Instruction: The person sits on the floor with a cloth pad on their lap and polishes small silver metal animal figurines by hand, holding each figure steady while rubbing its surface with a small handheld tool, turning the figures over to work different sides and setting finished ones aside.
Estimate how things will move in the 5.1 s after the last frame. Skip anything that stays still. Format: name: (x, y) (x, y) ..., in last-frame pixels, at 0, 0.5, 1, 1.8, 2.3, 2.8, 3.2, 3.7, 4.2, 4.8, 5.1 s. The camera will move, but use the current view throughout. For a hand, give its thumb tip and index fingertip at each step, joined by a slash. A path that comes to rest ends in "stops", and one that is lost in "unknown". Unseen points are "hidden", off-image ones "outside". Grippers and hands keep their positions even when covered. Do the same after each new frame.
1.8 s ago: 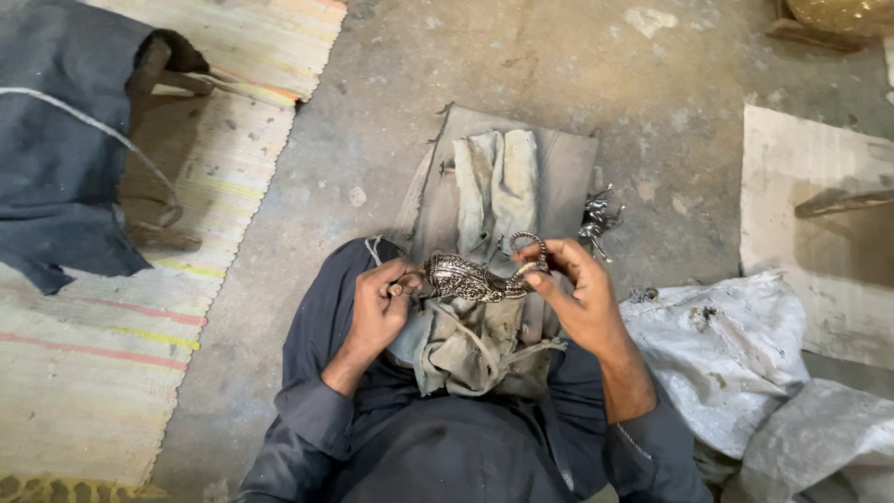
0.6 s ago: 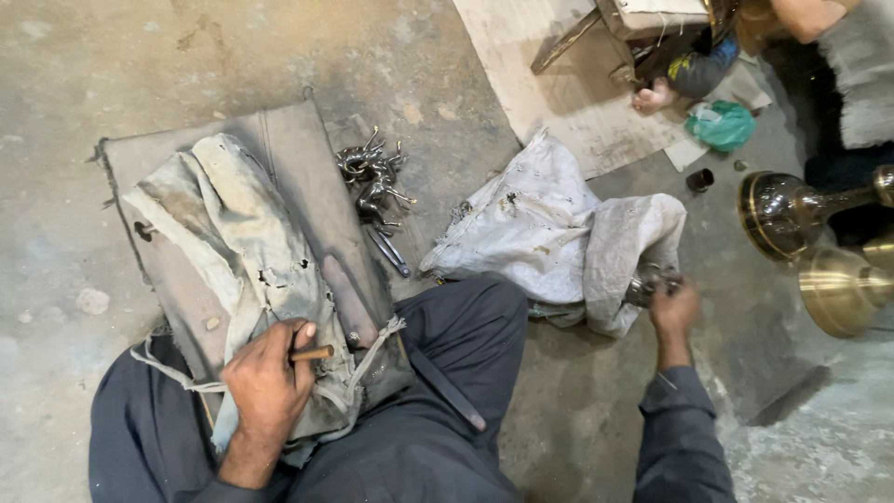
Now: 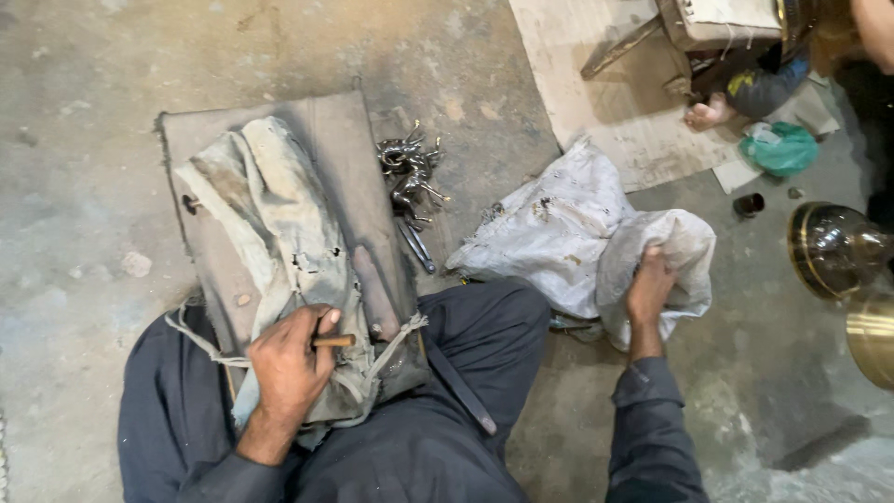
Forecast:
smooth shiny metal deer figurine: (409, 191) (409, 191) (409, 191) (366, 192) (410, 226) (222, 347) (213, 358) (231, 349) (244, 357) (255, 351) (252, 351)
wooden-handled engraving tool: (326, 341) (307, 345) (292, 361) (257, 360) (245, 374) (175, 454) (307, 424) (392, 337) (376, 318) (368, 317) (368, 324)
left hand: (334, 314)/(324, 318) (314, 317)/(306, 322) (301, 332)/(291, 332) (259, 330)/(248, 333) (244, 342)/(234, 332) (187, 416)/(133, 389) (298, 444)/(276, 386) (207, 400)/(159, 337) (251, 401)/(189, 311) (255, 403)/(197, 308) (255, 402)/(197, 306)
right hand: (634, 233)/(645, 232) (761, 278)/(756, 271) (612, 221)/(619, 218) (374, 188)/(370, 203) (435, 258)/(427, 263) (289, 378)/(287, 370) (307, 424)/(300, 415) (376, 345)/(382, 319) (343, 330)/(344, 319) (335, 330)/(334, 317) (340, 338)/(338, 332)

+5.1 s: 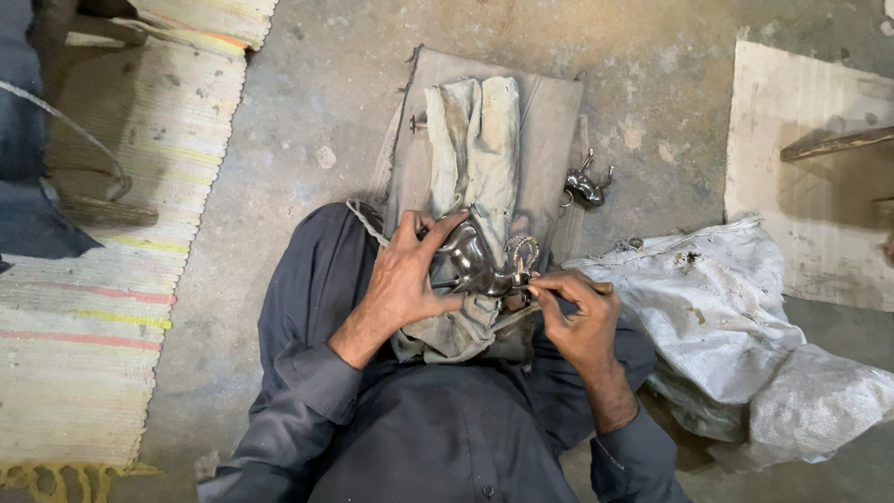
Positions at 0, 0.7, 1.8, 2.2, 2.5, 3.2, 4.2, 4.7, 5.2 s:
smooth shiny metal deer figurine: (478, 263) (476, 263) (481, 254) (495, 247) stops
wooden-handled engraving tool: (567, 286) (567, 286) (544, 214) (575, 230) (577, 231) (573, 217) (570, 257) (565, 268) (583, 250)
left hand: (455, 302)/(462, 211) (455, 302)/(461, 212) (470, 293)/(453, 246) (486, 287)/(473, 240) (488, 287)/(476, 237) stops
right hand: (537, 287)/(539, 281) (538, 289)/(538, 282) (516, 215)/(515, 202) (557, 229)/(562, 219) (542, 231)/(546, 221) (543, 215)/(543, 214) (541, 249)/(542, 248) (534, 264)/(537, 263) (550, 249)/(551, 245)

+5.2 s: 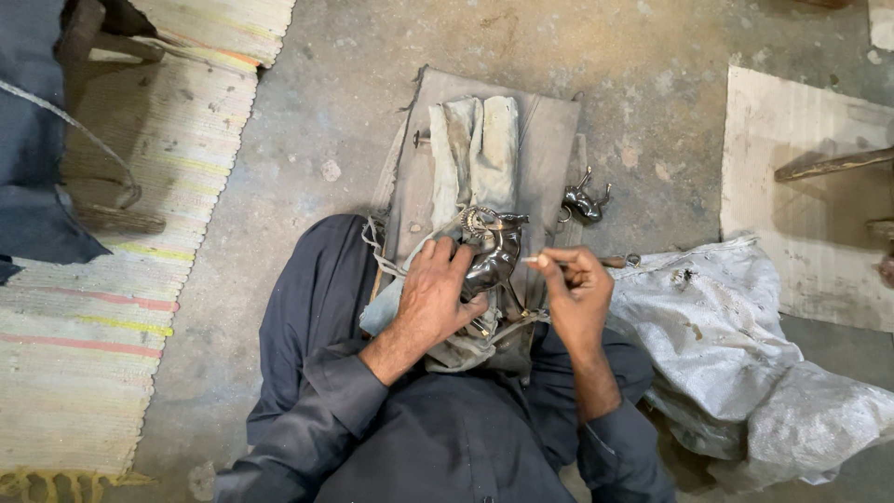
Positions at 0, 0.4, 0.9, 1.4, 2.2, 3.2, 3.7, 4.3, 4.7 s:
smooth shiny metal deer figurine: (492, 261) (489, 262) (489, 261) (489, 262) (484, 278) (471, 262) (459, 271) (471, 269) (470, 272)
wooden-handled engraving tool: (574, 261) (564, 244) (561, 269) (557, 284) (560, 300) (526, 331) (600, 302) (548, 272) (545, 271)
left hand: (480, 299)/(473, 251) (479, 297)/(471, 252) (478, 296)/(471, 251) (478, 301)/(468, 254) (497, 229)/(473, 217) (445, 223)/(449, 219) (438, 231)/(443, 227) (452, 236)/(458, 230) (450, 238)/(457, 231)
right hand: (541, 260)/(542, 256) (534, 237)/(538, 233) (528, 259)/(532, 257) (521, 282)/(524, 279) (514, 308)/(535, 279) (495, 324)/(511, 320) (568, 299)/(579, 282) (516, 263)/(519, 256) (511, 264)/(514, 258)

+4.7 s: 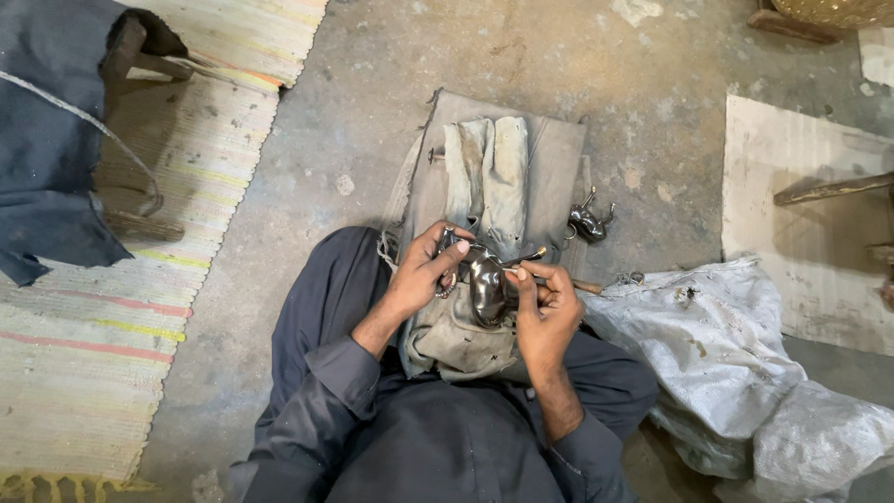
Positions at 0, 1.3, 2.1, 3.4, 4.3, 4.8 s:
wooden-handled engraving tool: (555, 279) (552, 284) (550, 285) (554, 282) (546, 289) (587, 286)
left hand: (464, 247)/(470, 241) (468, 242)/(473, 241) (473, 243)/(477, 239) (470, 245)/(473, 241) (472, 242)/(476, 240) (442, 242)/(447, 236)
right hand: (522, 272)/(525, 267) (523, 294)/(522, 291) (533, 304)/(530, 298) (521, 287)/(520, 284) (524, 304)/(518, 300) (550, 290)/(549, 285)

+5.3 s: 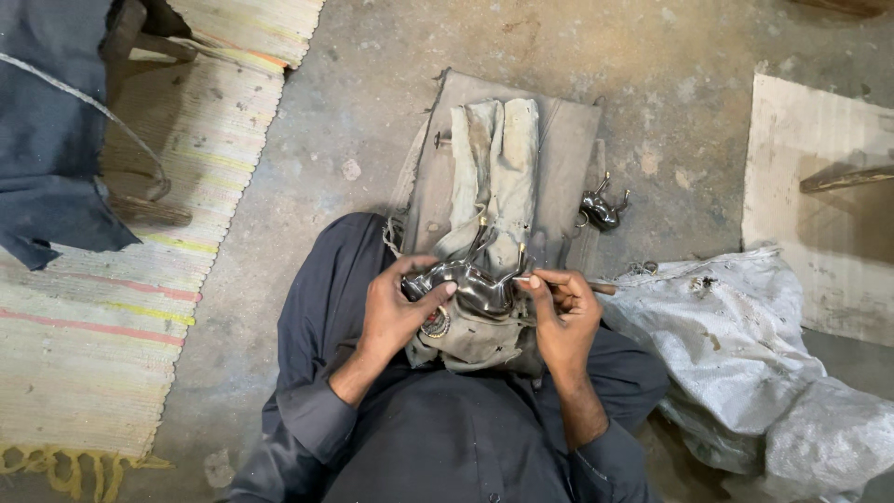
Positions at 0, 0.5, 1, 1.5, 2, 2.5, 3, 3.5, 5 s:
wooden-handled engraving tool: (566, 284) (558, 290) (556, 280) (559, 289) (562, 299) (556, 282) (562, 297) (565, 303) (570, 314)
left hand: (450, 286)/(435, 264) (454, 301)/(436, 264) (452, 298)/(436, 270) (454, 299)/(438, 271) (455, 300)/(439, 272) (455, 300)/(439, 272) (455, 298)/(438, 272) (446, 299)/(432, 271) (436, 302)/(449, 279)
right hand: (534, 280)/(537, 277) (526, 284)/(529, 281) (522, 283)/(523, 281) (527, 295)/(528, 293) (531, 309)/(529, 305) (523, 284)/(522, 281) (528, 303)/(528, 301) (536, 310)/(537, 305) (540, 309)/(543, 298)

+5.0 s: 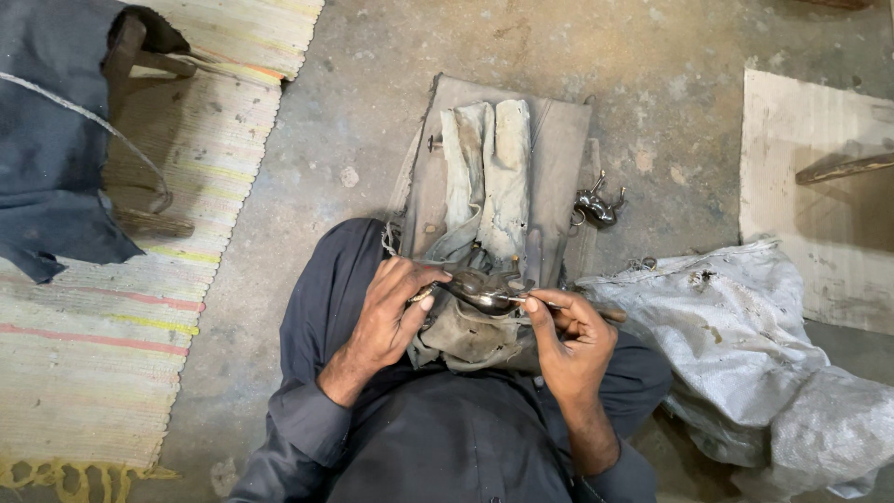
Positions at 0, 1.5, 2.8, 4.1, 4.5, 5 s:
smooth shiny metal deer figurine: (475, 292) (472, 281) (469, 247) (469, 256) stops
wooden-handled engraving tool: (563, 306) (559, 292) (569, 260) (558, 254) stops
left hand: (431, 297)/(443, 275) (430, 282)/(439, 264) (454, 272)/(434, 208) (452, 226)/(429, 214) stops
right hand: (534, 301)/(536, 291) (523, 287)/(526, 280) (537, 256)/(541, 250) (524, 250)/(528, 243) (522, 253)/(523, 246) (523, 261)/(520, 253)

